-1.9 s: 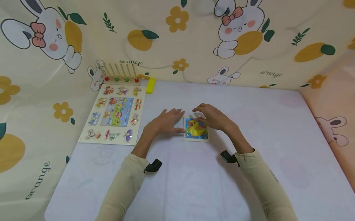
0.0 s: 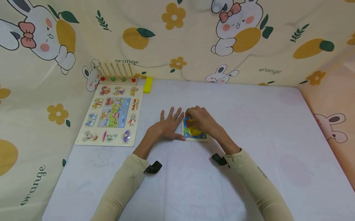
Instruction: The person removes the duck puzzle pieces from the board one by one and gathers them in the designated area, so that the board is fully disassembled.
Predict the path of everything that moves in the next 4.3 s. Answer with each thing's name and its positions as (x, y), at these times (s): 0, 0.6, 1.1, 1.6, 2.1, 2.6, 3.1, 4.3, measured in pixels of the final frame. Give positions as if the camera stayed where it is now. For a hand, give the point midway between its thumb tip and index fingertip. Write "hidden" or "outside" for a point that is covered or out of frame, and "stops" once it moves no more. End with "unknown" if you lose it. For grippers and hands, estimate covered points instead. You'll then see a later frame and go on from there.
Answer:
blue corner puzzle piece with duck beak: (188, 121) (196, 111) (215, 107) (217, 114) stops
right hand: (189, 122) (199, 111) (217, 107) (220, 114) (218, 115) (219, 113) (214, 111) (198, 122)

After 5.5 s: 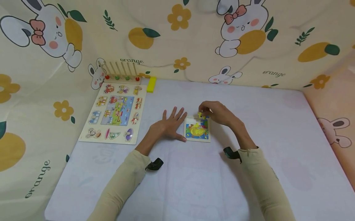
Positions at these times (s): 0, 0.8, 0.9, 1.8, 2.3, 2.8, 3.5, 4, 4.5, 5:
puzzle piece with duck head: (201, 115) (228, 116) stops
right hand: (205, 114) (232, 112) (232, 112) (229, 117) (226, 112) (213, 119) (206, 124) stops

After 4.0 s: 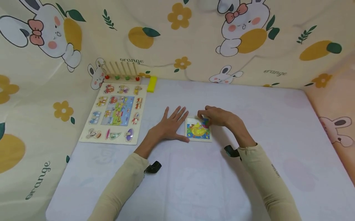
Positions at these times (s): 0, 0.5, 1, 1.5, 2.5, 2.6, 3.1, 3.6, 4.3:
blue and green corner puzzle piece: (205, 122) (205, 121) (205, 121) (213, 112) (239, 115) (238, 115) (237, 115) (236, 115) hidden
right hand: (206, 124) (205, 124) (206, 122) (213, 115) (241, 118) (240, 119) (239, 118) (239, 116) (227, 114)

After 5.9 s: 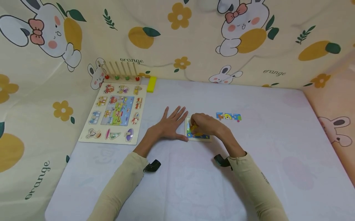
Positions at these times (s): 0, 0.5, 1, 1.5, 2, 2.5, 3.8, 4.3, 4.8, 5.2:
blue and yellow edge puzzle piece: (191, 128) (191, 127) (191, 124) (208, 116) (222, 123) (221, 124) (220, 123) (221, 123) hidden hidden
right hand: (194, 130) (194, 129) (195, 125) (211, 117) (226, 124) (228, 125) (229, 125) (228, 124) (219, 123) (204, 125)

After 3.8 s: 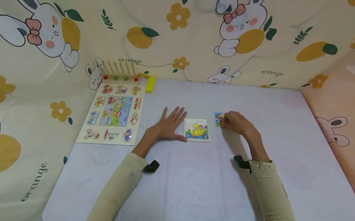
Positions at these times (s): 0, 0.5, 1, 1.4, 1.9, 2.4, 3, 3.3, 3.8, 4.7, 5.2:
yellow duck body puzzle piece: (197, 130) (197, 130) (197, 130) (197, 130) (197, 128) (197, 127) (205, 122) (223, 119) (228, 123) stops
right hand: (227, 125) (227, 124) (217, 123) (203, 126) (199, 129) (199, 127) (211, 117) (228, 114) (234, 119) (234, 125) (234, 124)

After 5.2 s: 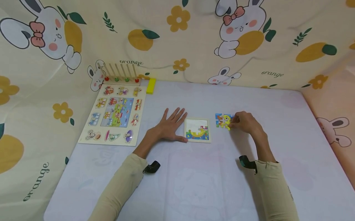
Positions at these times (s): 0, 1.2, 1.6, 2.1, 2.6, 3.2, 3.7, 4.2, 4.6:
puzzle piece with duck tail: (205, 130) (205, 128) (205, 128) (203, 127) (204, 124) (237, 122) stops
right hand: (234, 125) (209, 131) (209, 130) (208, 128) (212, 124) (241, 120) (242, 123) stops

